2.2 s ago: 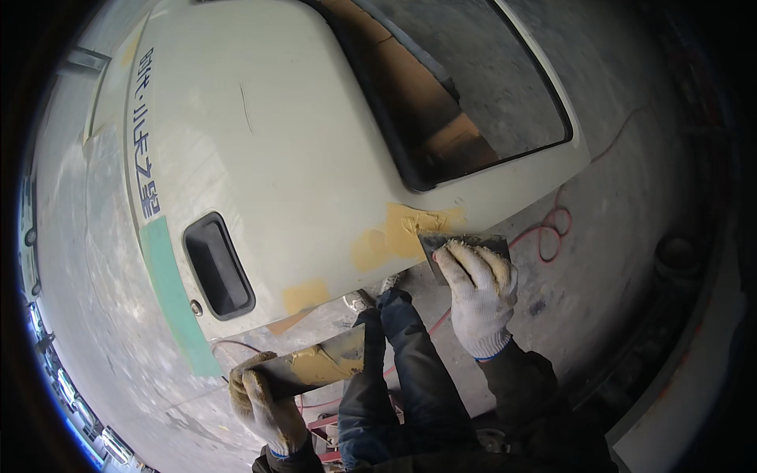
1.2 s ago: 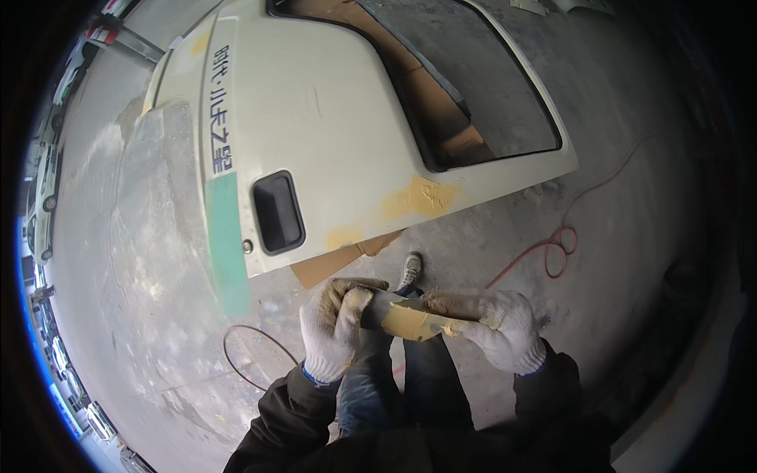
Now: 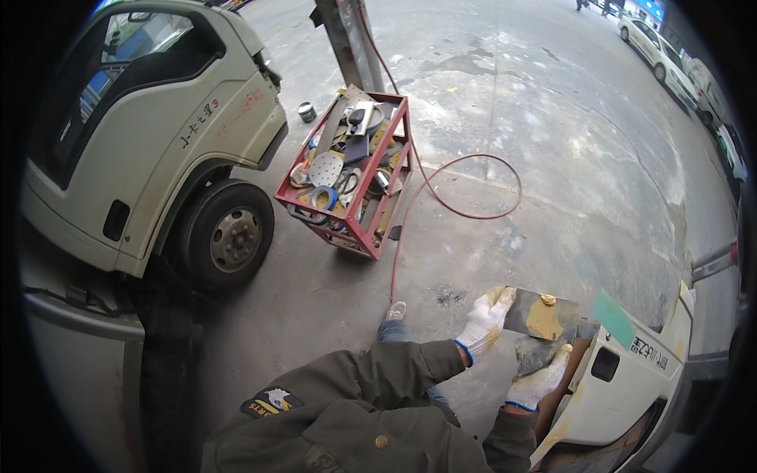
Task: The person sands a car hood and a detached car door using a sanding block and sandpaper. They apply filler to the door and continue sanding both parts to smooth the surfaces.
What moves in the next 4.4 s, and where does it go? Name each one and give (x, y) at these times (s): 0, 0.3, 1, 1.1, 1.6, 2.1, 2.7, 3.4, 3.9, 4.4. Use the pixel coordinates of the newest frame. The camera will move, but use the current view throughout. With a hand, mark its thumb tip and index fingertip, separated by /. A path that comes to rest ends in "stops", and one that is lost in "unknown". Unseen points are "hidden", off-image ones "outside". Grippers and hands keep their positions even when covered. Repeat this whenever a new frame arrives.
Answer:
green flexible plastic spreader sheet: (614, 318) (614, 318) (614, 318) (614, 318) (614, 318) (619, 326) (554, 408) (559, 457) (565, 443) (563, 447)
rectangular metal filler scraper: (539, 355) (489, 295) (357, 205) (364, 202) (355, 197) (355, 197) hidden hidden hidden hidden
metal putty blade loaded with yellow filler: (543, 316) (478, 291) (352, 218) (356, 217) (342, 206) (342, 206) hidden hidden hidden hidden
left hand: (509, 293)/(514, 293) (448, 295)/(452, 292) (337, 232)/(337, 230) (334, 233)/(336, 231) (306, 222)/(313, 234) (318, 288)/(328, 288) (532, 386)/(560, 394) (544, 431)/(549, 446) (550, 416)/(550, 433) (550, 415)/(549, 435)
right hand: (569, 348)/(559, 334) (503, 296)/(494, 289) (444, 276)/(438, 278) (444, 277)/(438, 277) (497, 316)/(488, 312) (598, 307)/(592, 306) (500, 426)/(506, 423) (520, 462)/(535, 458) (522, 443)/(532, 443) (532, 440)/(541, 438)

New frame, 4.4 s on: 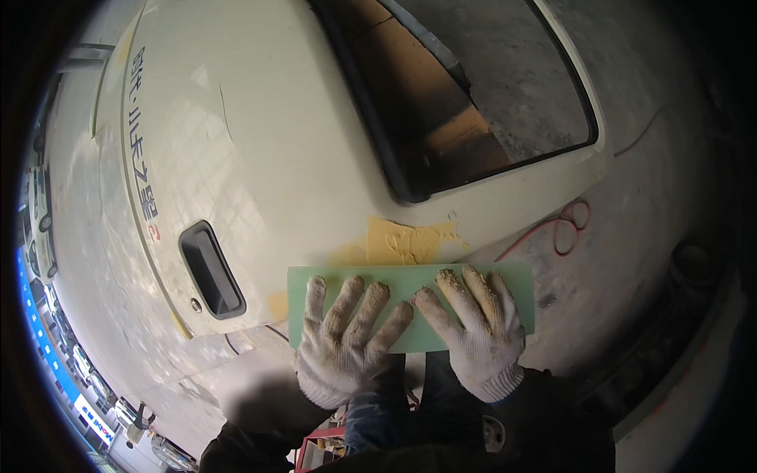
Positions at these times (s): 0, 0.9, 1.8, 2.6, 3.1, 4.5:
green flexible plastic spreader sheet: (412, 305) (414, 270) (423, 259) (428, 273) (433, 304) (433, 308)
left hand: (376, 341)/(408, 309) (372, 307)/(403, 275) (384, 303)/(412, 266) (395, 316)/(421, 282) (405, 342)/(427, 312) (406, 346)/(427, 316)
right hand: (442, 324)/(425, 294) (446, 291)/(429, 267) (456, 280)/(441, 256) (457, 294)/(444, 272) (457, 322)/(450, 303) (458, 326)/(449, 309)

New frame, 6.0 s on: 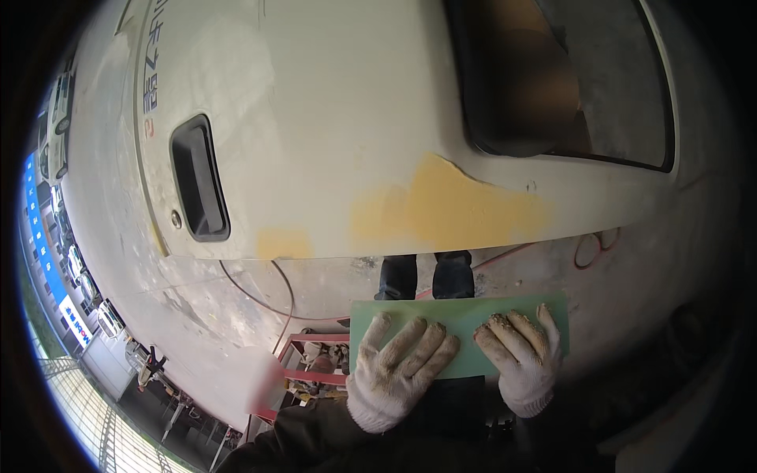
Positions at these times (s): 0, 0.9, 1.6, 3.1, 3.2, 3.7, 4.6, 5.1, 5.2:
green flexible plastic spreader sheet: (459, 336) (475, 247) (475, 265) (472, 240) (472, 250) (453, 343) (416, 346) (364, 379) (366, 400)
left hand: (425, 364)/(452, 343) (416, 283)/(468, 247) (429, 302)/(464, 269) (420, 271)/(460, 240) (418, 281)/(460, 249) (415, 371)/(439, 350) (470, 421)/(483, 405) (405, 425)/(412, 396) (401, 428)/(406, 410)
right hand: (489, 350)/(480, 333) (507, 284)/(502, 254) (501, 287)/(499, 272) (489, 270)/(487, 235) (488, 273)/(486, 243) (467, 352)/(456, 335) (448, 349)/(432, 331) (362, 383)/(361, 371) (353, 397)/(356, 392)

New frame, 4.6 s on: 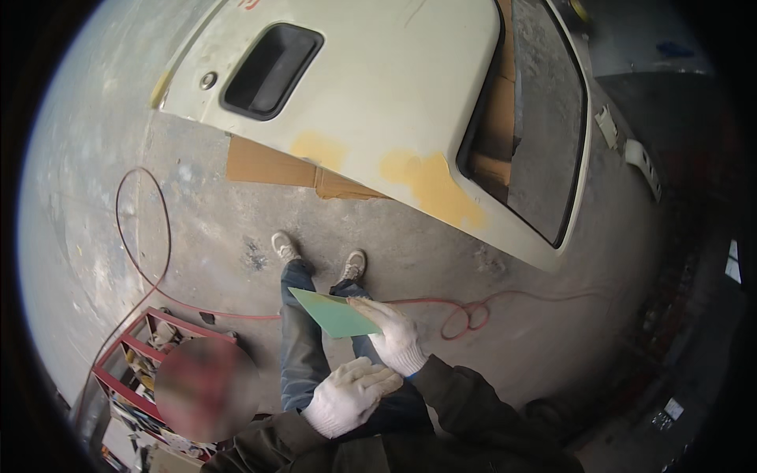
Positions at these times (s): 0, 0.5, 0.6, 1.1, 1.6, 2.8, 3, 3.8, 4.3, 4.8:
green flexible plastic spreader sheet: (335, 313) (255, 349) (247, 378) outside outside (89, 366) (72, 258) (133, 33) (127, 23) (118, 18)
rectangular metal filler scraper: hidden (186, 435) (186, 435) (186, 435) (195, 436) (308, 454) (467, 340) (473, 247) (463, 233) (443, 182)
metal putty blade loaded with yellow filler: hidden (196, 440) (196, 440) (198, 439) (201, 438) (153, 457) (110, 403) (53, 230) (49, 205) (42, 196)
left hand: (380, 395)/(397, 375) (288, 414)/(295, 386) (278, 420)/(283, 403) outside outside (115, 420)/(117, 403) (80, 346)/(78, 319) (58, 144)/(73, 155) (57, 128)/(61, 158) (52, 122)/(51, 151)
right hand: (364, 322)/(355, 301) (257, 349)/(254, 339) (239, 366)/(236, 367) (219, 440)/(216, 419) (191, 411)/(191, 402) (326, 406)/(319, 390) (473, 307)/(462, 302) (478, 237)/(470, 242) (467, 222)/(465, 247) (452, 191)/(435, 195)

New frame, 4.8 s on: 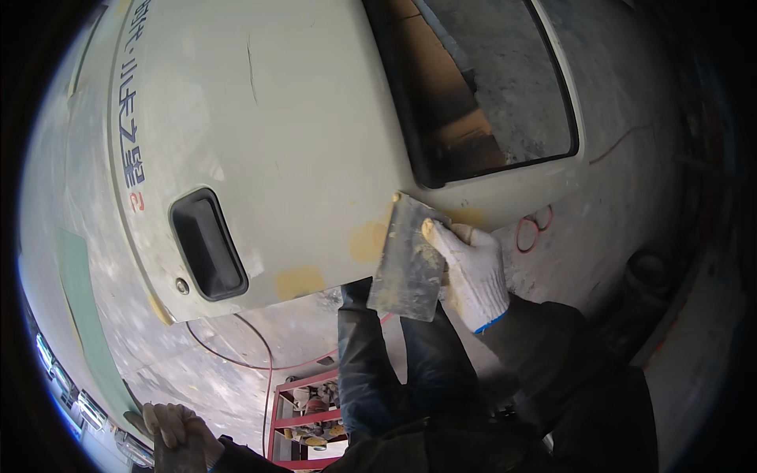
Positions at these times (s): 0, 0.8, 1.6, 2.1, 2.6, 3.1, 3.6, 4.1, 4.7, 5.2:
green flexible plastic spreader sheet: (85, 329) (108, 398) outside outside outside (125, 432) (45, 328) hidden (60, 212) (65, 209)
rectangular metal filler scraper: (409, 259) (436, 352) outside outside outside (111, 430) (51, 289) hidden hidden (59, 96)
metal putty blade loaded with yellow filler: (180, 456) outside outside outside outside (172, 459) (71, 359) (37, 270) (60, 232) (60, 231)
left hand: (132, 415)/(153, 430) (165, 472)/outside outside outside outside (134, 440)/(136, 434) (49, 344)/(52, 338) unknown
right hand: (431, 224)/(418, 233) (441, 320)/(428, 313) (286, 464)/(279, 457) outside (176, 466)/(177, 462) (105, 413)/(108, 410) (59, 261)/(60, 254) (40, 163)/(46, 154) (62, 94)/(60, 102) (63, 99)/(60, 106)

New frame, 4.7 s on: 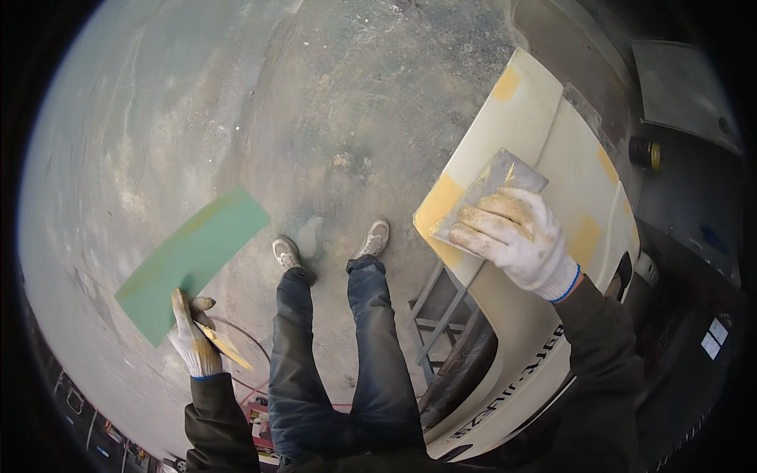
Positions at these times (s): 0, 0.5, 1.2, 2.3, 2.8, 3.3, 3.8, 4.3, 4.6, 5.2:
green flexible plastic spreader sheet: (192, 263) (205, 259) (209, 258) (204, 257) (202, 260) (202, 249) (198, 250) (186, 245) (179, 245) (172, 249)
rectangular metal filler scraper: (491, 201) (465, 187) (443, 182) (487, 191) (450, 173) (488, 227) (547, 244) (448, 289) (428, 247) (398, 279)
metal putty blade loaded with yellow filler: (225, 346) (240, 357) (245, 361) (237, 367) (233, 371) (230, 359) (223, 360) (200, 349) (188, 339) (185, 345)
left hand: (173, 292)/(183, 291) (188, 294)/(199, 292) (187, 292)/(201, 295) (190, 305)/(189, 295) (187, 309)/(189, 300) (176, 288)/(191, 294) (185, 299)/(184, 293) (161, 282)/(174, 287) (154, 281)/(164, 278) (149, 285)/(162, 286)
right hand: (485, 241)/(459, 230) (465, 231)/(443, 220) (440, 225)/(420, 217) (486, 235)/(468, 224) (450, 216)/(425, 205) (483, 270)/(471, 262) (552, 260)/(555, 227) (453, 298)/(461, 285) (429, 255)/(434, 239) (407, 283)/(409, 271)

